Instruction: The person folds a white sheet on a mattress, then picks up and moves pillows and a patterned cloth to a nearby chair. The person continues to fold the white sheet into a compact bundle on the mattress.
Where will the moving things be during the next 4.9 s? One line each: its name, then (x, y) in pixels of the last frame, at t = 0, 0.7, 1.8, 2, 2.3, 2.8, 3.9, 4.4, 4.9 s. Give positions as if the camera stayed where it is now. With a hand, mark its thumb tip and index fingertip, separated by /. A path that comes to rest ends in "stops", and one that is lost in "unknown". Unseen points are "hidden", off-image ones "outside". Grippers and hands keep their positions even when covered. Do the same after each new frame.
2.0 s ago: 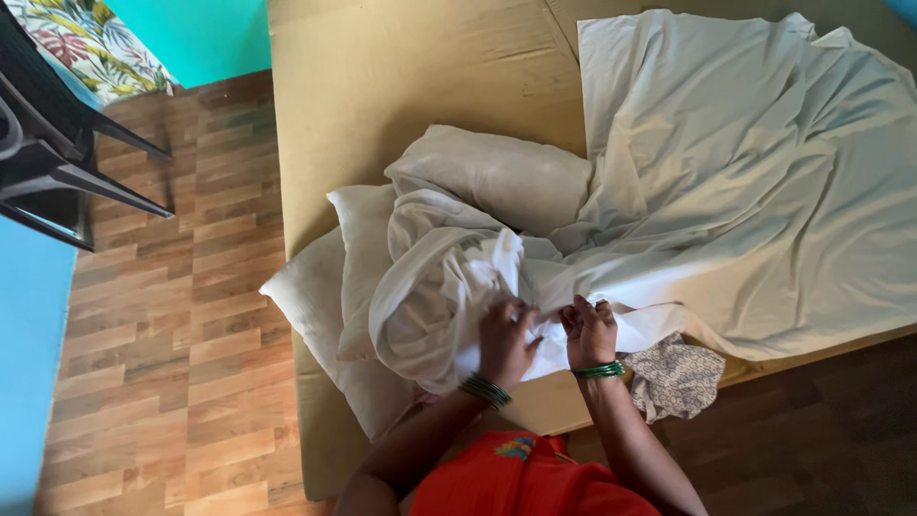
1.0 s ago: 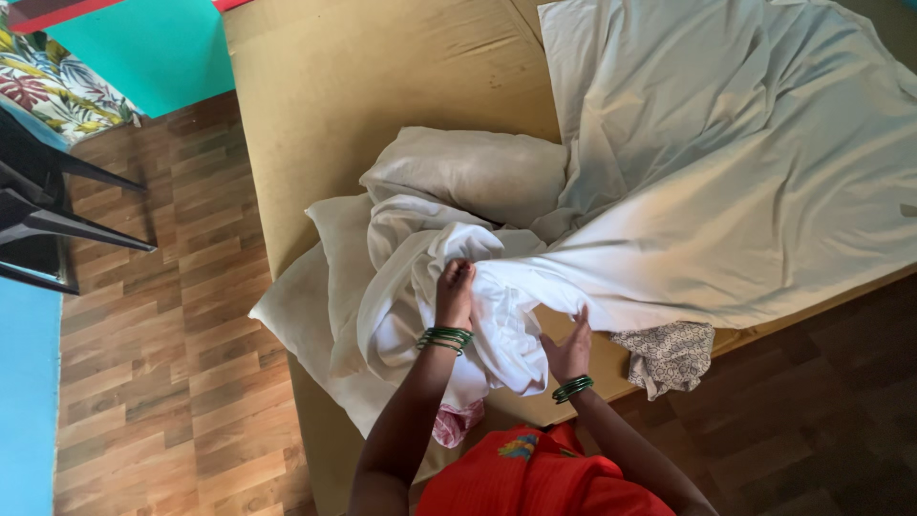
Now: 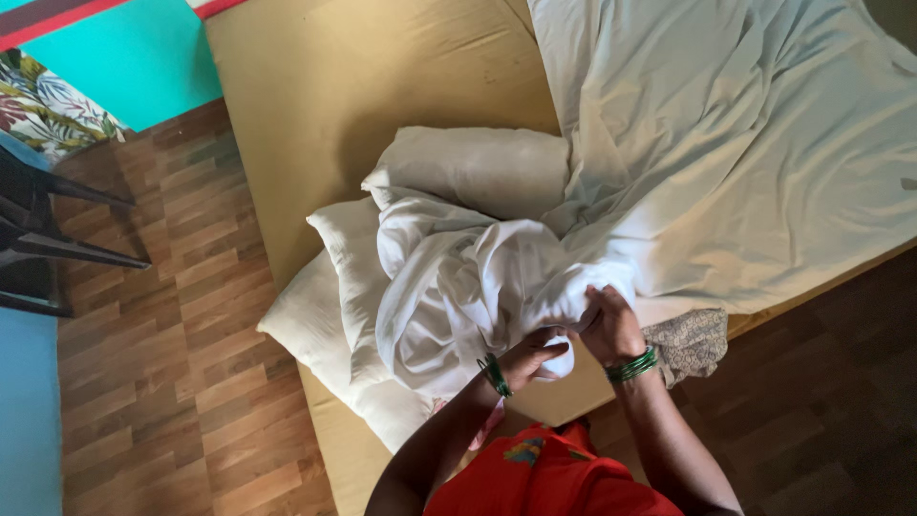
white bed sheet: (652, 193) (644, 206) (661, 238) (656, 240) (651, 235) (660, 249) stops
left hand: (567, 351)/(570, 338) (439, 311)/(417, 301) (529, 313)/(523, 317) (551, 331)/(546, 342) (569, 380)/(555, 364) (480, 353)/(456, 339) (569, 389)/(568, 373) (434, 387)/(434, 375) (416, 395)/(414, 390)
right hand: (595, 289)/(594, 298) (592, 286)/(593, 283) (603, 323)/(613, 309) (561, 376)/(572, 353) (585, 376)/(591, 369) (663, 372)/(659, 374) (623, 372)/(617, 371) (664, 329)/(657, 329) (644, 362)/(638, 359)

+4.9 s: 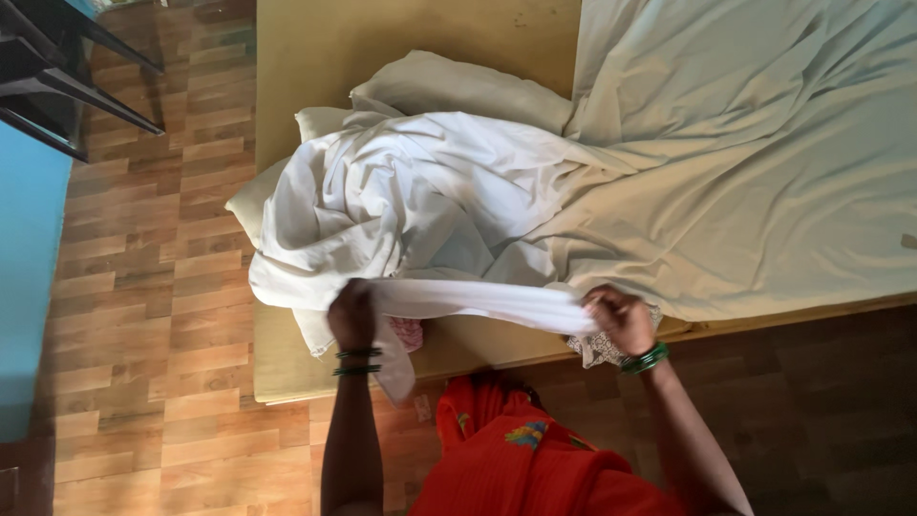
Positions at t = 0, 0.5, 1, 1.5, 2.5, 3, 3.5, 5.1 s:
grey patterned cloth: (596, 345) (596, 345) (596, 345) (596, 345) (596, 345) (596, 345) (653, 344) (481, 59)
left hand: (368, 289)/(367, 285) (306, 299)/(286, 284) (518, 339)/(520, 332) (444, 341)/(444, 337) (553, 332)/(551, 325) (551, 330)/(546, 308) (545, 316)/(529, 292) (571, 356)/(565, 345)
right hand: (587, 301)/(583, 297) (553, 313)/(554, 309) (538, 323)/(532, 312) (592, 311)/(587, 304) (571, 311)/(572, 306) (581, 310)/(581, 304) (587, 358)/(594, 340) (569, 287)/(554, 265)

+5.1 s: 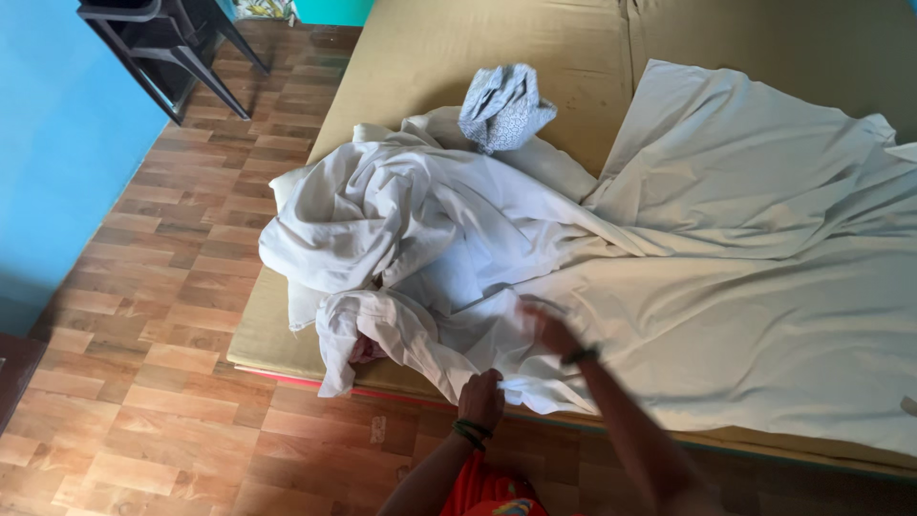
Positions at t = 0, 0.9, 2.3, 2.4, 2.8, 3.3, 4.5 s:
white bed sheet: (609, 265) (624, 268) (626, 263) (631, 261) (644, 260) (667, 269) (685, 268)
left hand: (501, 390)/(499, 378) (478, 399)/(474, 384) (495, 392)/(494, 388) (493, 392)/(493, 389) (548, 409)/(549, 396) (636, 431)/(636, 418) (694, 424)/(691, 413)
right hand: (521, 327)/(515, 303) (597, 394)/(598, 383) (623, 410)/(628, 402) (621, 409)/(626, 402) (621, 398)/(627, 397) (649, 410)/(651, 406) (704, 410)/(703, 403)

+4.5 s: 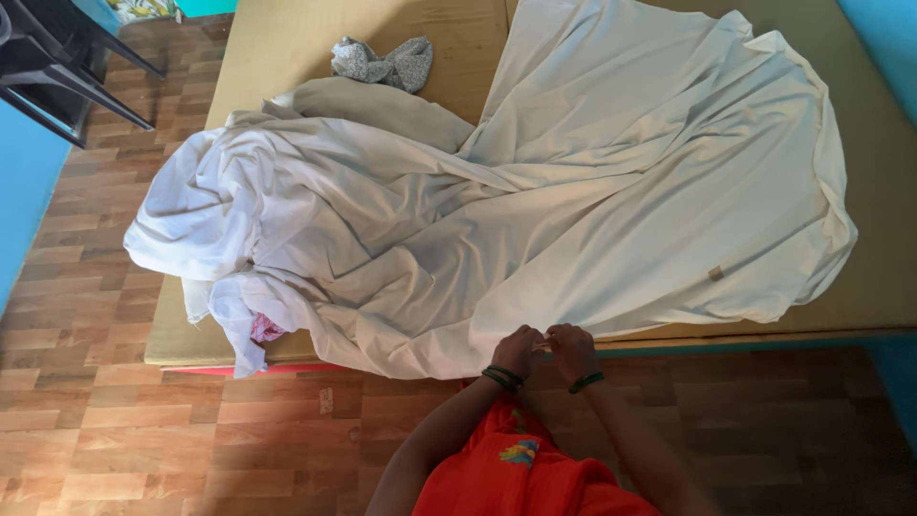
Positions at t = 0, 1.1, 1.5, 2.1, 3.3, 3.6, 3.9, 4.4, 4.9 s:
left hand: (541, 350)/(539, 341) (557, 328)/(558, 322) (563, 353)/(562, 350) (611, 343)/(602, 326) (662, 340)/(649, 312) (658, 336)/(656, 329) (652, 333)/(641, 335) (641, 338)/(629, 336) (670, 327)/(662, 323)
right hand: (548, 336)/(548, 330) (566, 325)/(567, 319) (624, 331)/(622, 323) (611, 326)/(617, 324) (664, 316)/(664, 309) (658, 316)/(662, 308) (682, 317)/(678, 307) (724, 292)/(717, 277) (696, 312)/(693, 301)

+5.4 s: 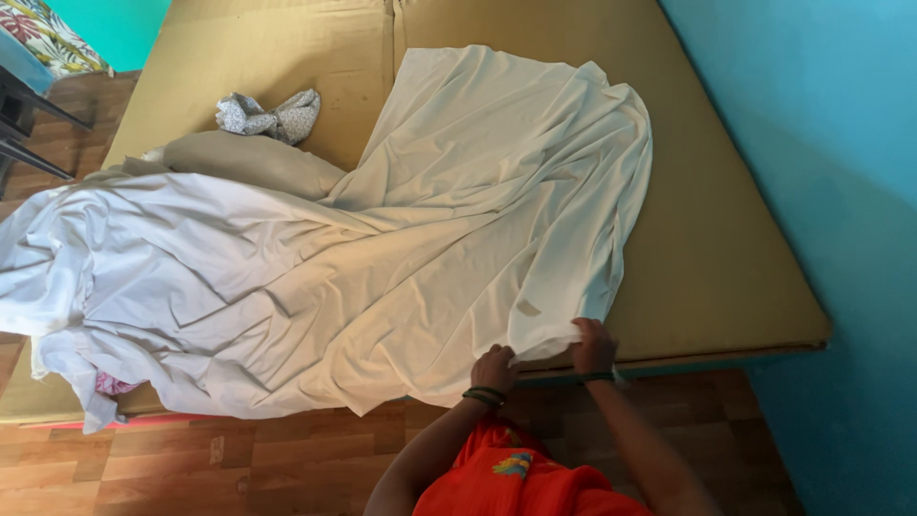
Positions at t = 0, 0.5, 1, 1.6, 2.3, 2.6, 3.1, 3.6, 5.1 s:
white bed sheet: (380, 247) (382, 258) (385, 267) (378, 269) (374, 275) (357, 275) (359, 273) (369, 291) (382, 250)
left hand: (515, 367)/(511, 356) (534, 359)/(535, 356) (543, 363)/(534, 339) (539, 354)/(535, 351) (563, 388)/(560, 384) (559, 392)/(554, 394) (584, 370)/(582, 365) (560, 391)/(553, 384) (455, 381)/(450, 381)
right hand: (579, 333)/(574, 321) (569, 343)/(567, 335) (567, 327)/(569, 323) (586, 335)/(582, 325) (619, 313)/(604, 320) (696, 313)/(681, 321) (588, 368)/(586, 344) (601, 355)/(599, 346) (608, 341)/(609, 330)

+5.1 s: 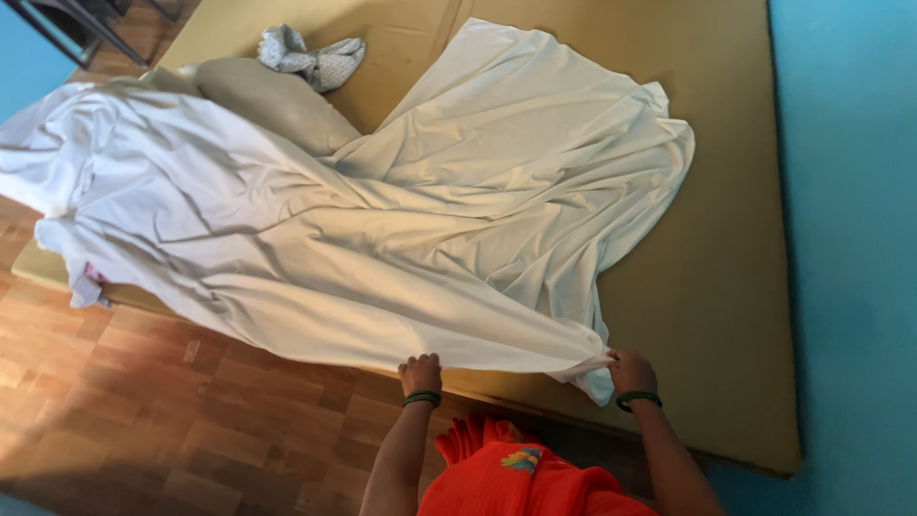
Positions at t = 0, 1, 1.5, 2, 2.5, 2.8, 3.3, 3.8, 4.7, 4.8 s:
white bed sheet: (387, 222) (395, 213) (399, 217) (379, 224) (379, 221) (375, 219) (357, 221) (334, 215) (314, 226) (314, 228)
left hand: (437, 365)/(433, 364) (436, 368)/(437, 359) (477, 375)/(466, 365) (355, 360)/(353, 357) (393, 357)/(389, 352) (364, 345)/(361, 340) (376, 340)/(372, 341) (313, 331)/(310, 331) (296, 347)/(301, 341) (275, 340)/(281, 333)
right hand: (600, 358)/(604, 347) (574, 350)/(577, 345) (472, 377)/(473, 372) (486, 346)/(490, 335) (414, 352)/(414, 343) (436, 339)/(436, 332) (393, 351)/(392, 318) (390, 326)/(392, 315) (330, 353)/(327, 341) (334, 351)/(332, 341)

